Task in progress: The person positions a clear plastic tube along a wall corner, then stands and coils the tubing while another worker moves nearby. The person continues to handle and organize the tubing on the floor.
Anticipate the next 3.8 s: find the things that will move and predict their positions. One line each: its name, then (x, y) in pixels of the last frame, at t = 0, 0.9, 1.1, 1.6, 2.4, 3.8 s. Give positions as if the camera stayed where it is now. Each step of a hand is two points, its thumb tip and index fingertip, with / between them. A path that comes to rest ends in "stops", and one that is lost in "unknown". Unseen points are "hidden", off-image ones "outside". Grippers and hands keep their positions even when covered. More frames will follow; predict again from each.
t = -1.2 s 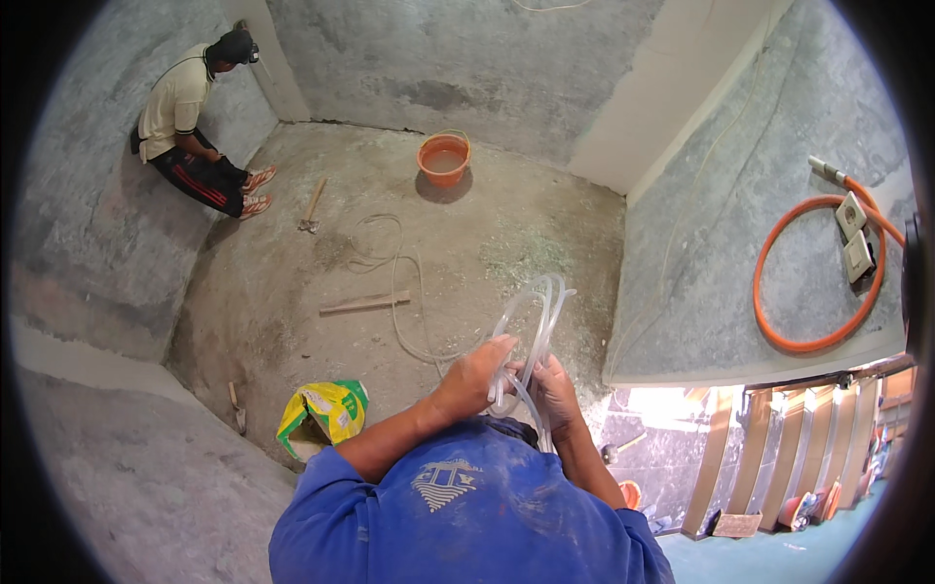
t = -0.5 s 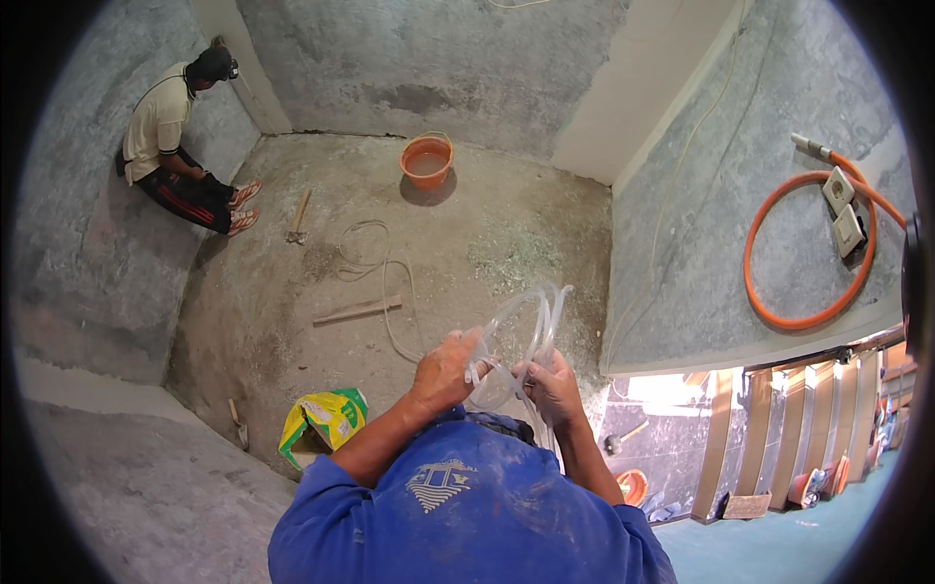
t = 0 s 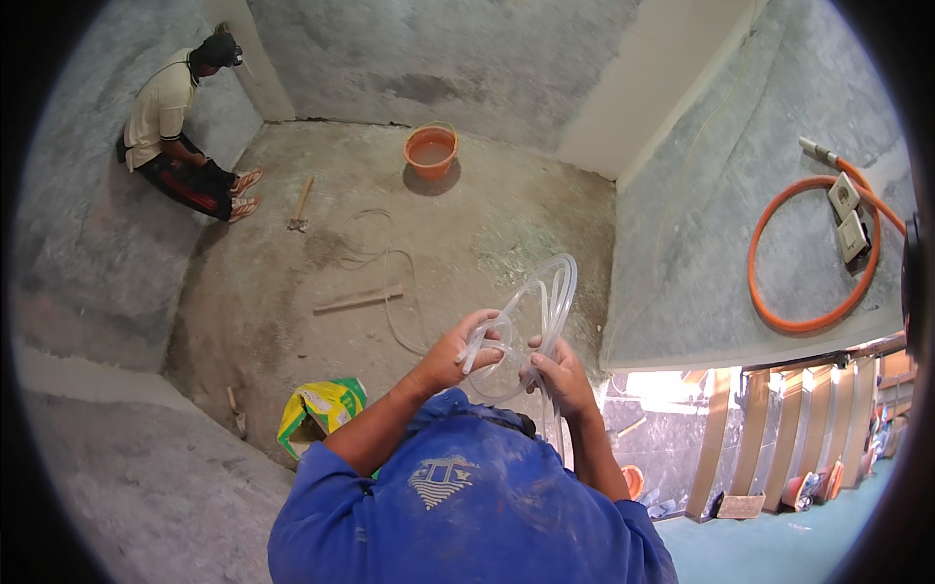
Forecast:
clear plastic tubing: (532, 330) (500, 280) (476, 230) (636, 226) (442, 312) (237, 252)
left hand: (500, 355)/(497, 316) (509, 319)/(501, 287) (471, 275)/(464, 236) (526, 392)/(554, 325) (399, 405)/(393, 367) (165, 285)/(156, 257)
right hand: (535, 358)/(532, 343) (497, 368)/(498, 339) (531, 352)/(536, 321) (581, 264)/(570, 252) (514, 284)/(511, 291) (614, 313)/(613, 308)

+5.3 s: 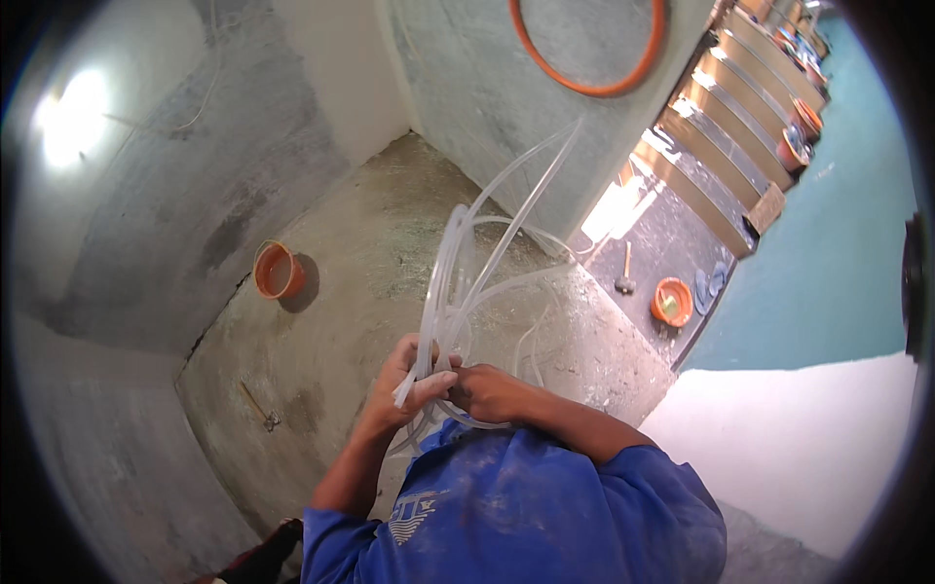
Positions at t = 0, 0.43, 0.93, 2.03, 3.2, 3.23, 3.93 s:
clear plastic tubing: (456, 307) (334, 265) (192, 305) (722, 309) (762, 192) (762, 189) (757, 148)
left hand: (451, 371)/(441, 351) (316, 321)/(291, 294) (110, 301)/(107, 274) (672, 286)/(669, 267) (720, 165)/(713, 155) (718, 163)/(712, 153) (748, 142)/(743, 135)
right hand: (447, 396)/(444, 389) (494, 379)/(487, 367) (609, 374)/(609, 376) (789, 361)/(775, 361) (804, 229)/(795, 233) (802, 225)/(793, 229) (809, 190)/(803, 193)

